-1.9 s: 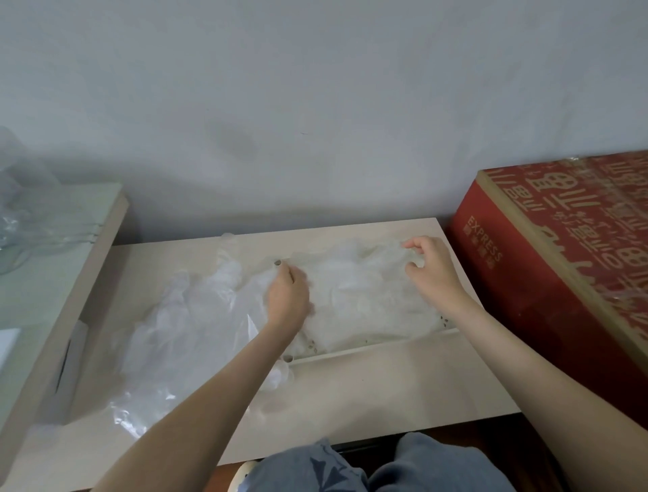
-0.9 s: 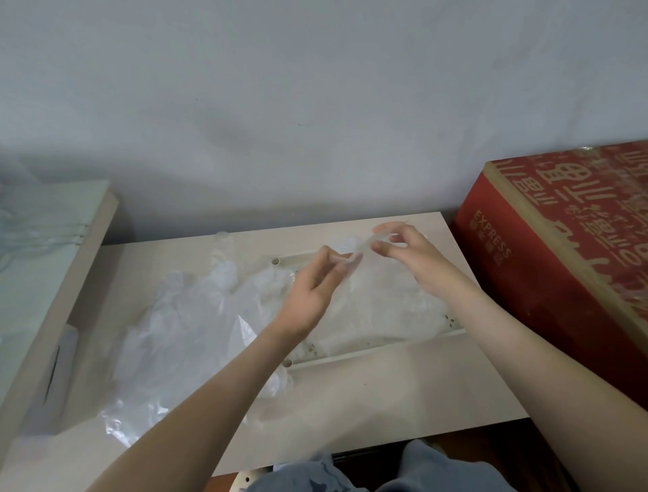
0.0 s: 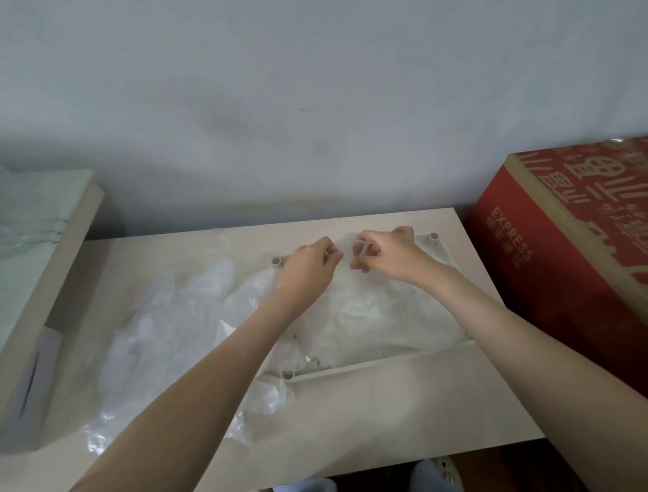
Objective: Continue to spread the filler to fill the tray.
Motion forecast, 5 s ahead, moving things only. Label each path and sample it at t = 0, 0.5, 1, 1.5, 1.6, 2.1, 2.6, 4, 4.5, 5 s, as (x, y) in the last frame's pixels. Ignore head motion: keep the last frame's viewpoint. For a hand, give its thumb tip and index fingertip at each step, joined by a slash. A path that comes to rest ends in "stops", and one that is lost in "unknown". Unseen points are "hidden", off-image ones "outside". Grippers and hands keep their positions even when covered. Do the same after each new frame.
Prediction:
clear plastic glove: (370, 294) (379, 292) (382, 295) (388, 294) (390, 294) (392, 295) (383, 293) (386, 309) (386, 309) hidden
clear plastic glove: hidden hidden hidden hidden hidden hidden hidden (193, 361) (179, 355) (264, 258)
left hand: (334, 250)/(331, 260) (333, 254)/(319, 247) (371, 303)/(362, 263) (373, 302)/(361, 258) (372, 302)/(361, 257) (372, 302)/(360, 259) (374, 304)/(362, 258) (190, 362)/(177, 349) (160, 311)/(171, 339) (291, 255)/(308, 246)
right hand: (349, 257)/(358, 258) (388, 241)/(390, 244) (401, 263)/(397, 253) (404, 276)/(408, 274) (406, 274)/(409, 272) (404, 272)/(407, 257) (381, 295)/(364, 275) (291, 317)/(281, 297) (254, 299)/(256, 307) (306, 250)/(286, 252)

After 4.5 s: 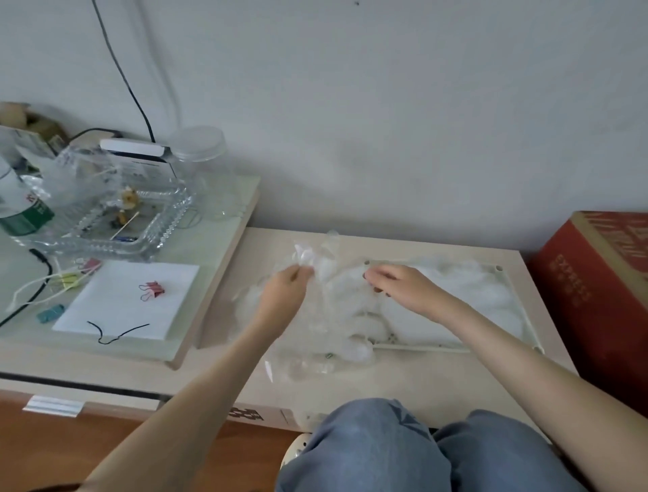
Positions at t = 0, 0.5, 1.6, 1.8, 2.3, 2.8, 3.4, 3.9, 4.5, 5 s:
clear plastic glove: (312, 299) (385, 243) (456, 296) (460, 294) (447, 291) (444, 298) (452, 302) (446, 301) (451, 307) (447, 308)
left hand: (306, 268)/(309, 288) (403, 245)/(408, 246) (428, 271)/(432, 280) (421, 271)/(424, 277) (398, 271)/(399, 277) (392, 270)/(392, 279) (443, 305)/(430, 284) (450, 311)/(435, 281) (448, 322)/(435, 278) (448, 320)/(435, 274)
right hand: (368, 272)/(364, 281) (424, 237)/(402, 241) (463, 274)/(466, 279) (465, 274)/(469, 276) (472, 264)/(486, 266) (473, 283)/(469, 275) (476, 288)/(477, 258) (446, 306)/(454, 279) (467, 339)/(461, 288) (442, 271)/(442, 270)

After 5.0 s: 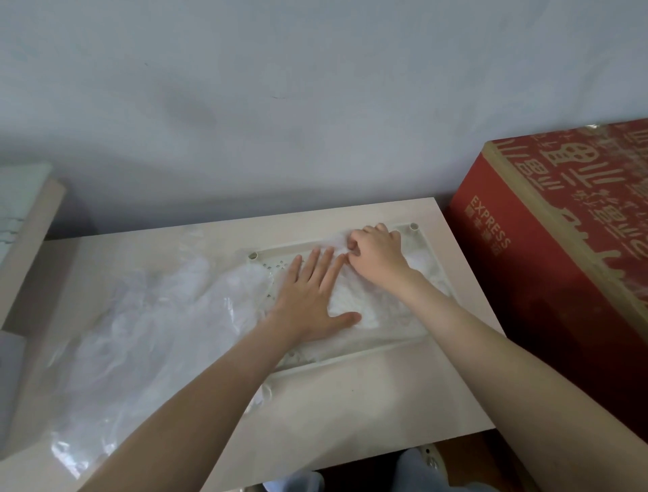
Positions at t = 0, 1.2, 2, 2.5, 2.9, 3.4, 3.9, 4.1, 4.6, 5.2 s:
clear plastic glove: (359, 291) (356, 284) (356, 281) (352, 289) (367, 296) (391, 300) (393, 293) (397, 296) (396, 297) (371, 288)
left hand: (359, 312)/(340, 252) (358, 310)/(334, 248) (358, 309)/(334, 248) (357, 311)/(337, 252) (357, 311)/(335, 253) (377, 315)/(370, 285) (375, 331)/(381, 291) (372, 323)/(382, 291) (361, 301)/(369, 279) (359, 302)/(373, 281)
right hand: (349, 246)/(350, 243) (340, 238)/(346, 242) (354, 222)/(351, 220) (354, 308)/(356, 266) (403, 323)/(393, 267) (409, 331)/(399, 320) (408, 303)/(403, 307) (410, 302)/(409, 307) (423, 292)/(422, 299) (379, 288)/(372, 258)

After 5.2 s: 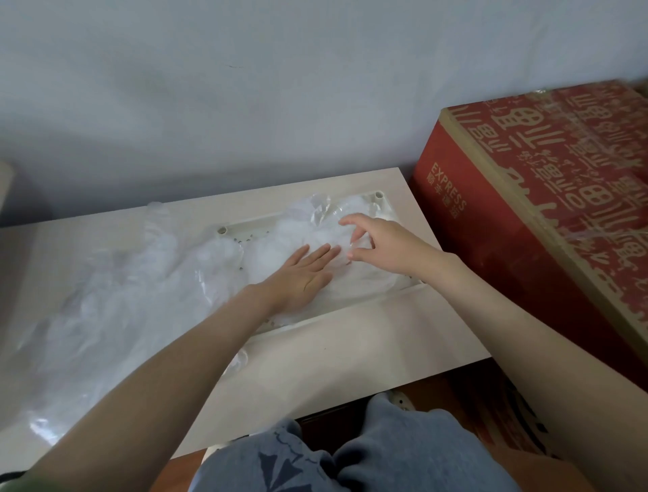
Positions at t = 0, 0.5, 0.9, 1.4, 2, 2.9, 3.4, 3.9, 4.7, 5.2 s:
clear plastic glove: (332, 246) (347, 251) (353, 253) (322, 256) (322, 256) (322, 256) hidden hidden hidden hidden
clear plastic glove: hidden hidden hidden hidden (131, 341) (213, 267) (302, 241) (326, 236) (330, 250) (345, 250)
left hand: (329, 268)/(342, 249) (334, 272)/(342, 249) (336, 280)/(345, 244) (292, 260)/(294, 242) (145, 332)/(113, 326) (237, 289)/(250, 251) (277, 225)/(275, 234) (270, 216)/(266, 196) (307, 195)/(324, 210) (315, 216)/(306, 225)
right hand: (346, 252)/(339, 226) (374, 247)/(377, 253) (392, 274)/(392, 277) (366, 248)/(367, 243) (215, 294)/(205, 282) (224, 220)/(212, 229) (311, 220)/(294, 199) (352, 196)/(352, 194) (314, 222)/(297, 220) (369, 182)/(329, 217)

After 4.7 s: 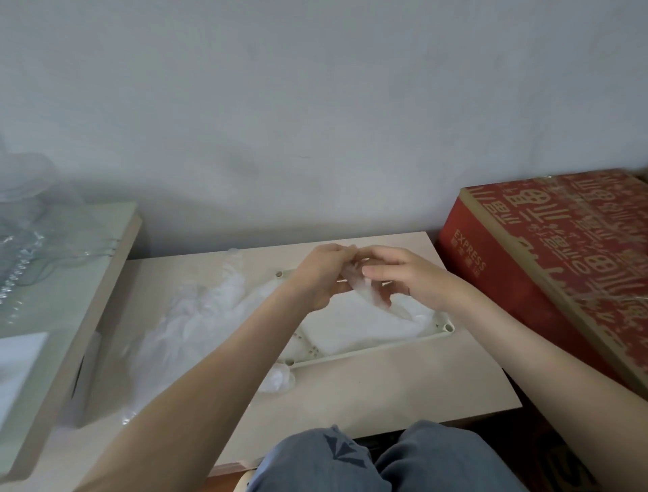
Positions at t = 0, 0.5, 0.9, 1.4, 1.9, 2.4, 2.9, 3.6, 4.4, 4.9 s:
clear plastic glove: (373, 289) (383, 287) (365, 300) (356, 285) (367, 288) (372, 285) (367, 285) (372, 298) (356, 316) (356, 316)
left hand: (355, 249)/(367, 260) (361, 264)/(355, 270) (330, 268)/(334, 278) (317, 261)/(322, 268) (352, 291)/(350, 276) (353, 306)/(347, 274) (351, 310)/(343, 282) (351, 312)/(341, 278) (231, 303)/(221, 297) (192, 345)/(205, 342)
right hand: (361, 268)/(347, 267) (402, 242)/(370, 266) (378, 280)/(384, 288) (382, 297)/(382, 298) (388, 285)/(400, 291) (401, 266)/(411, 274) (345, 307)/(348, 278) (409, 307)/(412, 270) (351, 290)/(351, 293) (256, 310)/(270, 319)

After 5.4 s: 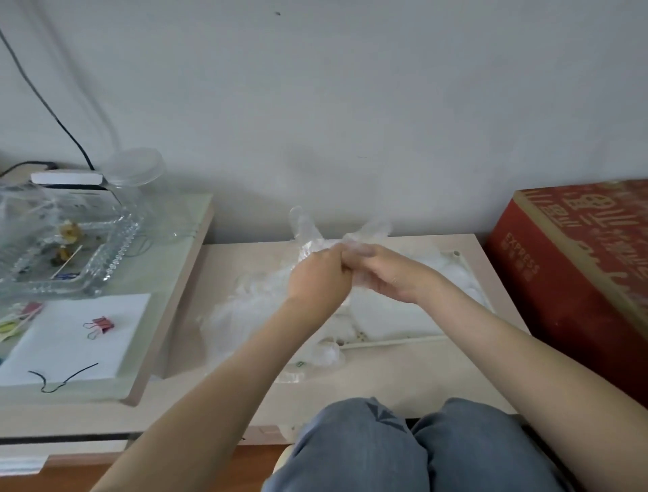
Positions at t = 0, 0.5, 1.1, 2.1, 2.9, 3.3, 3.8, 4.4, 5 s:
clear plastic glove: (334, 254) (409, 265) (404, 287) (424, 299) (421, 307) (414, 306) (414, 295) (415, 291) (412, 295)
left hand: (338, 258)/(343, 256) (374, 256)/(355, 257) (371, 269)/(371, 277) (418, 275)/(422, 268) (421, 284)/(410, 271) (399, 285)/(406, 280) (387, 266)/(384, 272) (394, 273)/(390, 259) (406, 296)/(398, 271)
right hand: (337, 256)/(326, 264) (424, 263)/(407, 260) (439, 293)/(437, 285) (420, 256)/(413, 264) (421, 278)/(423, 277) (419, 274)/(424, 274) (434, 263)/(434, 270) (422, 259)/(424, 266) (416, 300)/(423, 285)

